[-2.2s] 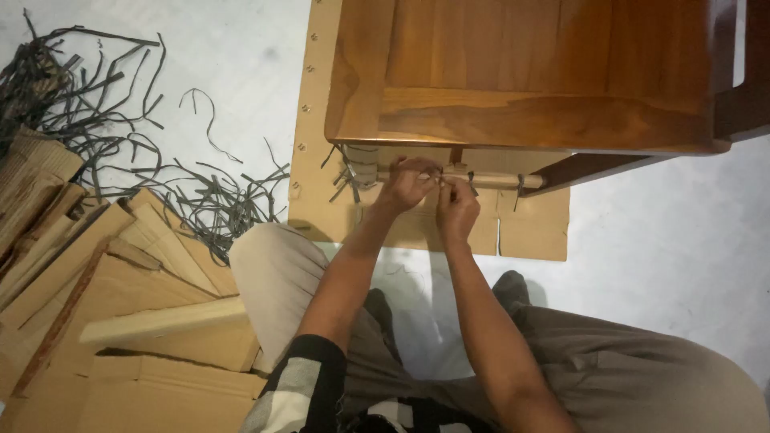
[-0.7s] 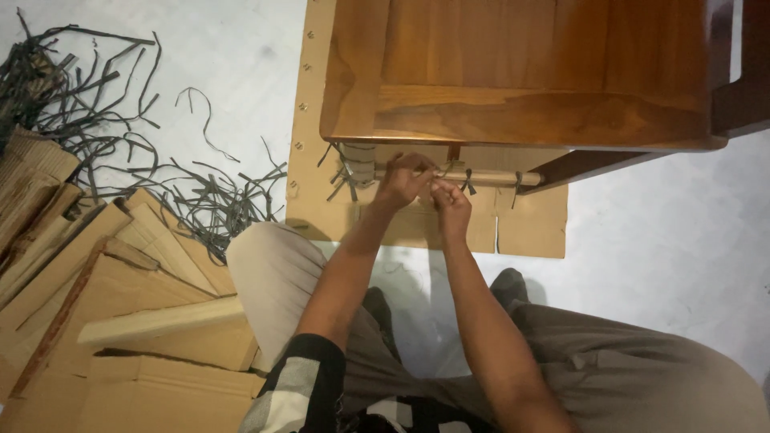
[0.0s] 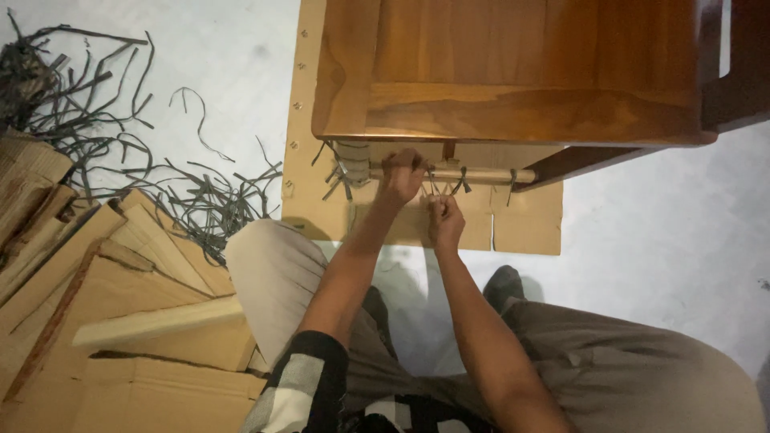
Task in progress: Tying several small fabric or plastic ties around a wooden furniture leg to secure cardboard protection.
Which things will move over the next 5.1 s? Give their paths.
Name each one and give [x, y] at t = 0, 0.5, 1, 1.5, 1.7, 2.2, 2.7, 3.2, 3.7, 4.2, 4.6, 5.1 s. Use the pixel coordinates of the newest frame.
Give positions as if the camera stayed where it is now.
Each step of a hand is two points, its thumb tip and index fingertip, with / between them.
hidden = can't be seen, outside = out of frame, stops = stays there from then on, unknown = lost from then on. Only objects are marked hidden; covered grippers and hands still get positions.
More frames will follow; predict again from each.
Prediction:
dark tie strip: [432, 180] [432, 180] [431, 198] stops
dark tie strip: hidden hidden hidden hidden hidden [309, 235] [318, 239] [301, 233] [386, 240] [427, 254] [420, 253] [417, 243]
left hand: [429, 164]/[422, 169] [430, 173]/[424, 166] [428, 171]/[423, 163] [417, 219]/[422, 194] [390, 238]/[390, 222] [336, 252]/[325, 243] [346, 252]/[340, 252] [321, 234]/[313, 225] [400, 252]/[397, 258] [418, 281]/[423, 286] [409, 234]/[411, 229] [414, 225]/[410, 222]
right hand: [437, 199]/[434, 206] [433, 201]/[432, 209] [429, 222]/[428, 225] [413, 261]/[412, 261] [407, 265]/[405, 263] [399, 275]/[400, 272] [401, 275]/[402, 276] [402, 280]/[403, 279] [411, 240]/[409, 246] [431, 224]/[426, 219] [429, 227]/[422, 225] [415, 234]/[412, 230]

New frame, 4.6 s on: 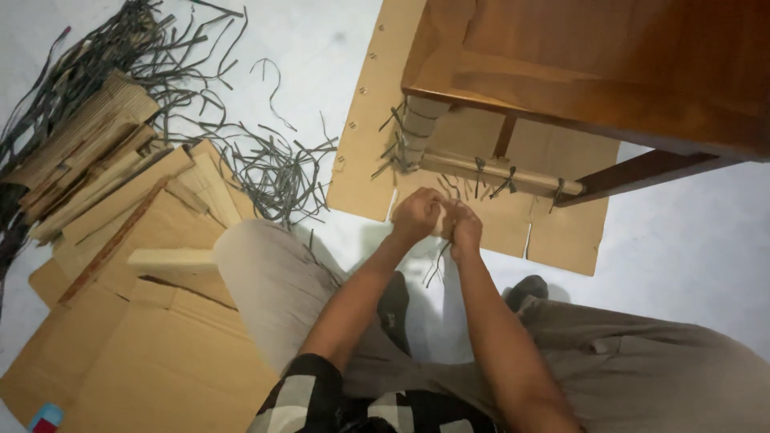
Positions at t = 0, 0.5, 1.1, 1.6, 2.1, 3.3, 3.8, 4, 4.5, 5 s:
dark tie strip: [446, 229] [444, 218] [446, 220] [437, 221] [428, 217] [436, 172] [437, 202] [436, 191] [427, 172] [437, 160]
left hand: [438, 207]/[441, 202] [444, 201]/[441, 196] [434, 194]/[429, 189] [441, 195]/[440, 195] [419, 181]/[426, 186] [443, 177]/[443, 179] [445, 169]/[445, 173] [440, 166]/[450, 162] [425, 171]/[425, 177] [430, 165]/[431, 173]
right hand: [460, 204]/[453, 201] [444, 209]/[441, 205] [451, 207]/[449, 206] [443, 208]/[438, 209] [430, 216]/[428, 216] [449, 189]/[449, 193] [460, 179]/[454, 182] [445, 181]/[437, 184] [427, 192]/[425, 192] [450, 154]/[443, 158]

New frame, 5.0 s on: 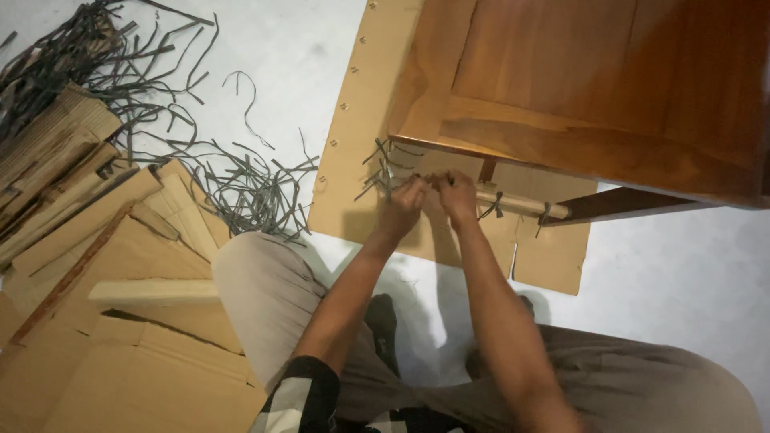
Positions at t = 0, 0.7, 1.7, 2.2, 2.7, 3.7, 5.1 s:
left hand: [423, 185]/[423, 193] [438, 184]/[435, 193] [432, 195]/[435, 197] [432, 197]/[431, 200] [419, 194]/[417, 190] [420, 199]/[418, 196] [413, 198]/[408, 208]
right hand: [440, 174]/[434, 179] [438, 161]/[436, 173] [434, 194]/[437, 200] [431, 200]/[424, 200] [424, 201]/[419, 208] [434, 202]/[433, 202] [433, 185]/[430, 192]

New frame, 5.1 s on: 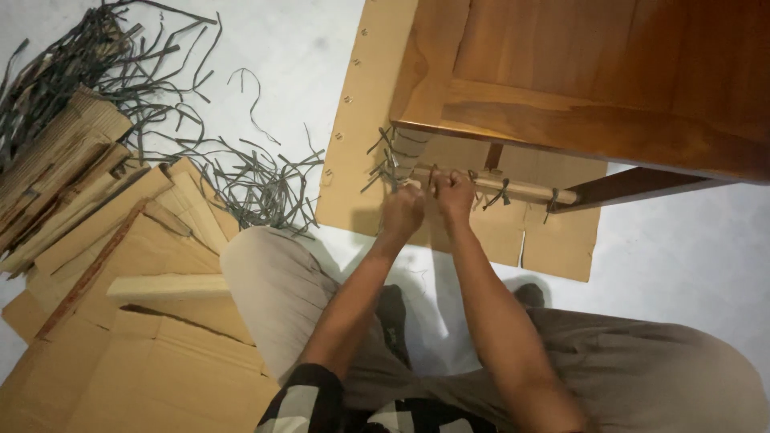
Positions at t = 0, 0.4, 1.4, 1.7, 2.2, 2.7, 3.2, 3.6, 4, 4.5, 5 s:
left hand: [419, 189]/[415, 200] [424, 177]/[425, 173] [437, 179]/[437, 171] [447, 181]/[438, 163] [432, 170]/[434, 171] [432, 176]/[436, 168] [442, 187]/[427, 183] [434, 177]/[430, 176] [427, 169]/[426, 170] [424, 167]/[423, 171] [433, 171]/[432, 176]
right hand: [439, 176]/[436, 183] [433, 180]/[431, 176] [440, 177]/[439, 179] [438, 172]/[443, 174] [438, 179]/[436, 179] [437, 183]/[431, 179] [433, 184]/[432, 178] [431, 183]/[432, 177] [430, 186]/[434, 186] [429, 189]/[430, 189] [439, 176]/[446, 187]

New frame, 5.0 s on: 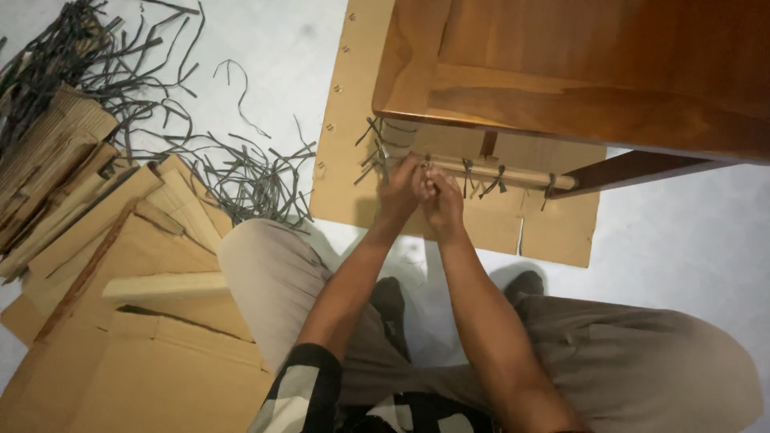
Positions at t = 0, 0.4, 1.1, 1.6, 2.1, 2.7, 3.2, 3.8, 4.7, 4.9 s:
right hand: [432, 169]/[439, 179] [425, 171]/[425, 168] [429, 168]/[427, 174] [430, 173]/[430, 175] [433, 168]/[437, 166] [435, 170]/[429, 170] stops

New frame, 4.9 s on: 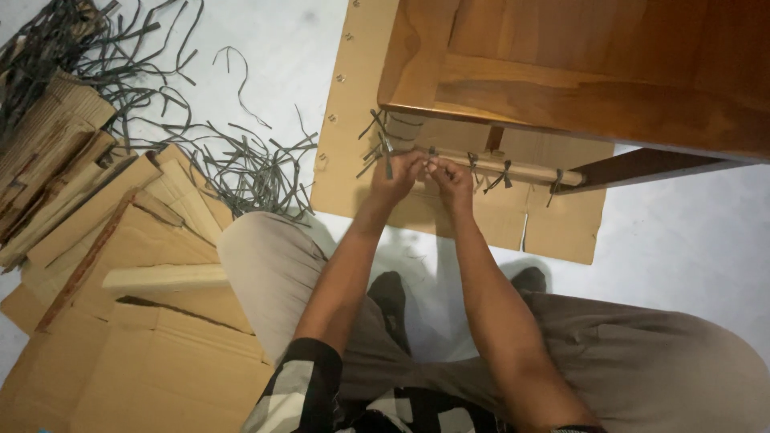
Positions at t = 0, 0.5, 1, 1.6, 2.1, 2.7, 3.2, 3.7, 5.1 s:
brown wooden chair: [582, 71] [582, 71] [582, 71] [582, 71] [582, 71] [582, 71] [574, 54] [576, 54] [520, 28]
flat cardboard sheet with printed marks: [467, 136] [467, 136] [467, 136] [467, 136] [467, 136] [467, 136] [467, 136] [467, 136] [432, 102]
left hand: [426, 160]/[428, 161] [424, 151]/[415, 159] [421, 150]/[407, 160] [421, 166]/[418, 159] [421, 165]/[408, 166] [403, 157]/[401, 165] [412, 126]/[393, 94] [432, 137]/[406, 105] [334, 30]/outside
right hand: [428, 166]/[430, 160] [427, 163]/[426, 167] [431, 164]/[430, 175] [428, 176]/[423, 180] [421, 198]/[418, 207] [485, 198]/[480, 197] [754, 123]/[744, 96] [750, 117]/[734, 88] [609, 120]/[576, 107]

